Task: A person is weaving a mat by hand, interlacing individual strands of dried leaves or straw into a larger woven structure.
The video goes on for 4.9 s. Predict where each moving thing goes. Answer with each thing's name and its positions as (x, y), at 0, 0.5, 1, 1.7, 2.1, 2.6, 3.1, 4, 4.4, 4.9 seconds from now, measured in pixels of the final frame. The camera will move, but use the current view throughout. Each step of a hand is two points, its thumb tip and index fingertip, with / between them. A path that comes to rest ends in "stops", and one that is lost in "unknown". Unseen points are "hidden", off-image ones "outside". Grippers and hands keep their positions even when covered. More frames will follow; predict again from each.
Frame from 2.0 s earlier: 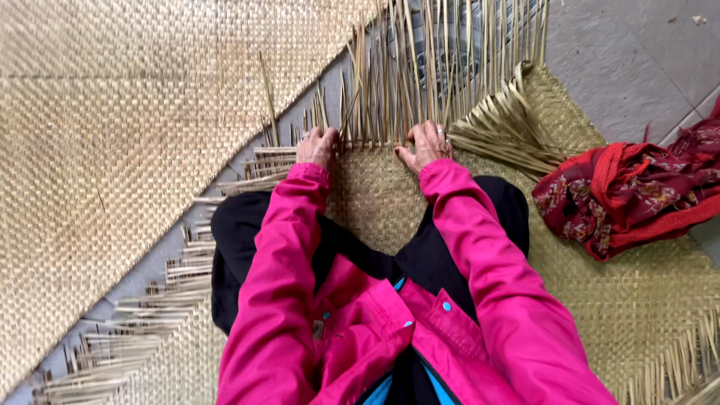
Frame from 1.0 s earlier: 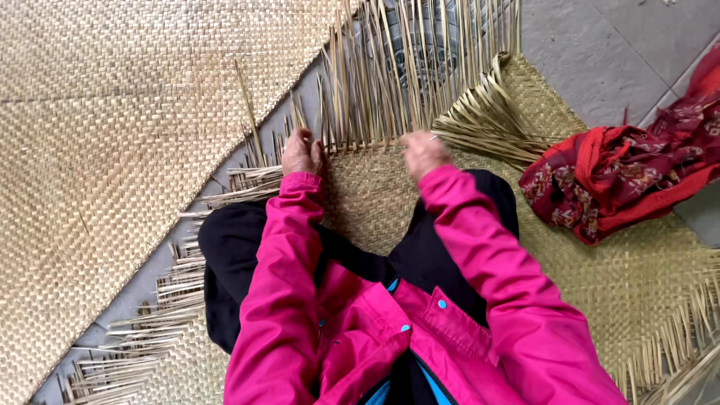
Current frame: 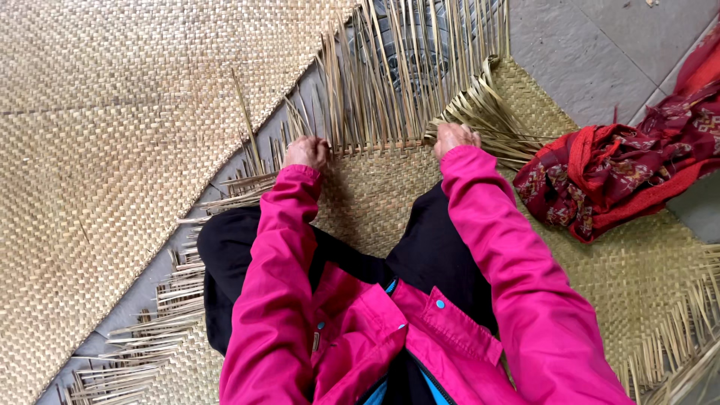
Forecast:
bunch of short straw strands: hidden hidden hidden hidden (334, 105) (334, 105) (334, 105) (329, 115) (326, 147) (319, 139)
pale straw strand: (472, 135) (382, 173) (471, 40) (480, 52) (468, 48) stops
left hand: (324, 145)/(320, 148) (324, 147)/(322, 145) (325, 143)/(325, 154) (330, 147)/(322, 139) (330, 152)/(338, 150) (331, 152)/(337, 153) (324, 156)/(328, 154) (328, 157)/(326, 158) (327, 165)/(325, 148) (325, 150)/(323, 146)
right hand: (440, 145)/(441, 145) (381, 195)/(357, 180) (416, 117)/(413, 120) (418, 124)/(416, 123) (418, 133)/(419, 132) (415, 129)/(412, 121) (416, 131)/(411, 126) (415, 129)/(410, 124) (408, 128)/(403, 128) (401, 127)/(401, 134)

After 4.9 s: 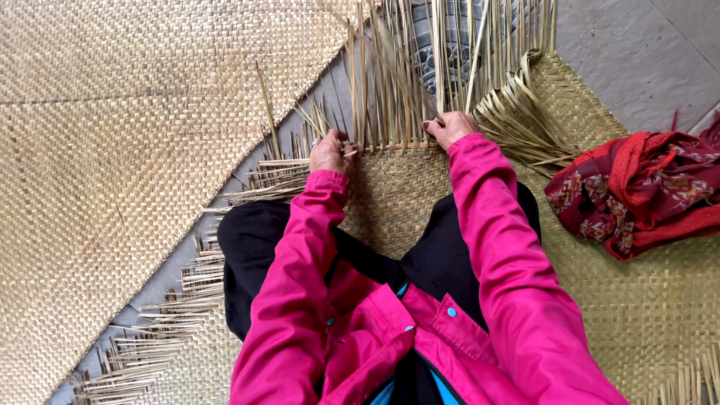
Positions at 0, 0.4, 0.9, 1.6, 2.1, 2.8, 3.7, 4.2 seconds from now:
bunch of short straw strands: (343, 135) (353, 118) (364, 117) (358, 106) (357, 103) (367, 106) (380, 103) (391, 102)
left hand: (349, 146)/(348, 142) (358, 145)/(358, 148) (356, 152)/(351, 139) (357, 142)/(353, 142) (368, 140)/(362, 148) (377, 147)/(375, 150) (389, 143)/(386, 145) (389, 145)/(387, 146)

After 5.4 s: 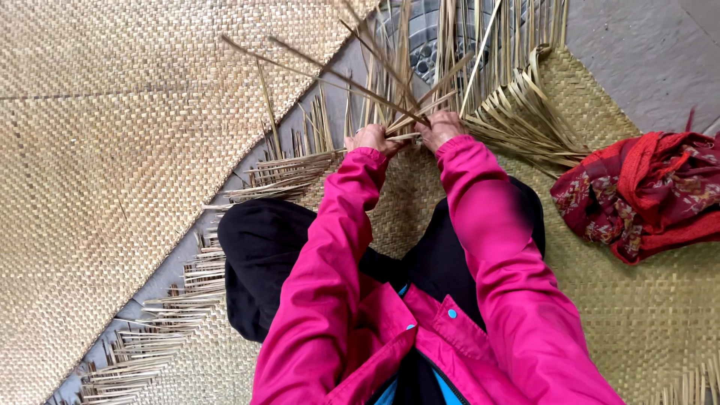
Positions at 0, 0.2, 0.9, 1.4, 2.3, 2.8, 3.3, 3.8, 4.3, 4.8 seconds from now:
bunch of long straw strands: (388, 84) (404, 74) (442, 62) (546, 97) (425, 82) stops
bunch of short straw strands: (407, 110) (406, 110) (387, 99) (370, 94) (369, 101) stops
pale straw strand: (480, 54) (480, 54) (480, 54) (422, 99) (360, 148) (356, 146) (358, 143) (351, 145) (335, 149) (335, 149)
left hand: (405, 144)/(394, 142) (401, 143)/(393, 143) (393, 144)/(388, 144) (388, 127)/(391, 127) (333, 133)/(330, 127) (319, 140)/(321, 134) (311, 139)/(312, 134) (302, 142)/(306, 137) (325, 155)/(325, 147) (306, 151)/(310, 146)
right hand: (417, 124)/(425, 141) (413, 129)/(418, 135) (419, 129)/(422, 126) (474, 105)/(459, 109) (427, 155)/(421, 138) (386, 191)/(398, 150) (361, 194)/(374, 157) (338, 193)/(351, 154) (340, 188)/(341, 154) (334, 139)/(338, 133)

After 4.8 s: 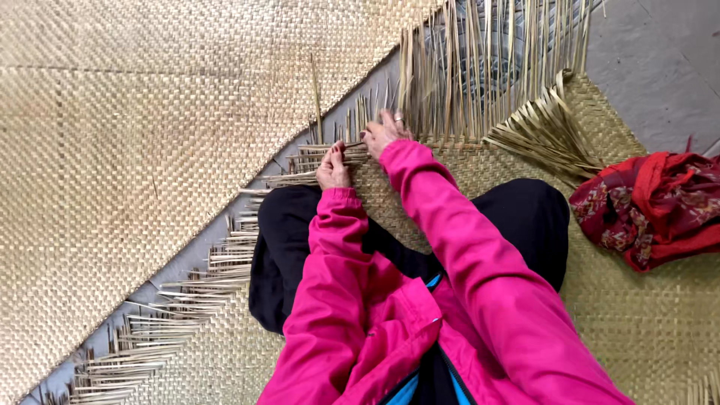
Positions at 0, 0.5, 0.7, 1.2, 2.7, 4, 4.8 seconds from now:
left hand: (337, 144)/(339, 140) (333, 141)/(336, 138) (335, 140)/(338, 136) (332, 138)/(337, 135) (420, 191)/(428, 178) (486, 180)/(487, 164) (481, 198)/(480, 155)
right hand: (363, 136)/(366, 131) (380, 182)/(387, 149) (377, 169)/(389, 133) (419, 169)/(432, 138) (515, 177)/(495, 177) (504, 165)/(488, 163) (492, 160)/(485, 150)

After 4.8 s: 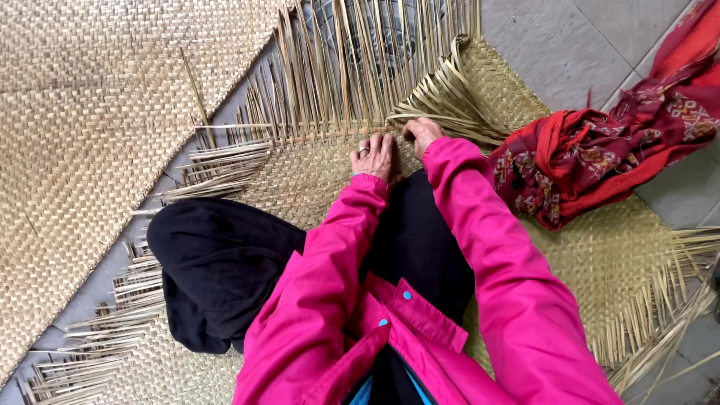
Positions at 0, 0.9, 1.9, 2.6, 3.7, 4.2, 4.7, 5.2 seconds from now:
thin straw strand: hidden hidden hidden hidden hidden hidden (482, 68) (468, 72)
left hand: (398, 183)/(389, 138) (398, 176)/(389, 139) (383, 143)/(386, 130) (395, 157)/(387, 132) (392, 153)/(383, 122) (394, 161)/(387, 120) (395, 172)/(385, 140) (391, 184)/(390, 149)
right hand: (409, 140)/(400, 130) (421, 139)/(405, 130) (400, 122)/(405, 125) (405, 143)/(402, 124) (403, 137)/(400, 120) (404, 138)/(402, 125) (411, 137)/(402, 126) (423, 141)/(415, 127)

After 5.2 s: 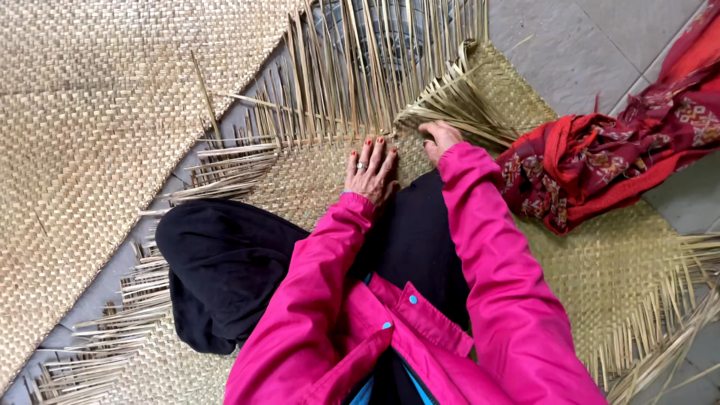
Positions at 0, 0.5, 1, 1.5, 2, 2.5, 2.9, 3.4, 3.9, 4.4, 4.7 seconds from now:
red patterned cloth: (591, 160) (591, 160) (591, 160) (591, 160) (591, 160) (591, 160) (591, 160) (619, 154) (660, 153) (597, 132) (590, 118)
thin straw strand: (472, 73) (471, 58) (488, 68) (505, 79) (524, 91) (471, 182) (431, 201) (506, 146) (488, 132) hidden hidden
left hand: (395, 185)/(394, 149) (400, 165)/(394, 130) (399, 170)/(389, 135) (404, 164)/(389, 126) (403, 170)/(394, 133) (400, 193)/(416, 166) (391, 153)/(389, 123) (474, 117)/(501, 96) (502, 135)/(525, 108) (492, 149)/(496, 135) (309, 129)/(299, 111)
right hand: (427, 141)/(419, 128) (423, 145)/(416, 134) (413, 145)/(404, 130) (412, 138)/(406, 125) (416, 143)/(402, 131) (427, 140)/(405, 128) (454, 149)/(447, 140) (527, 191)/(588, 168) (664, 167)/(677, 154) (513, 171)/(555, 141) (438, 154)/(434, 141)

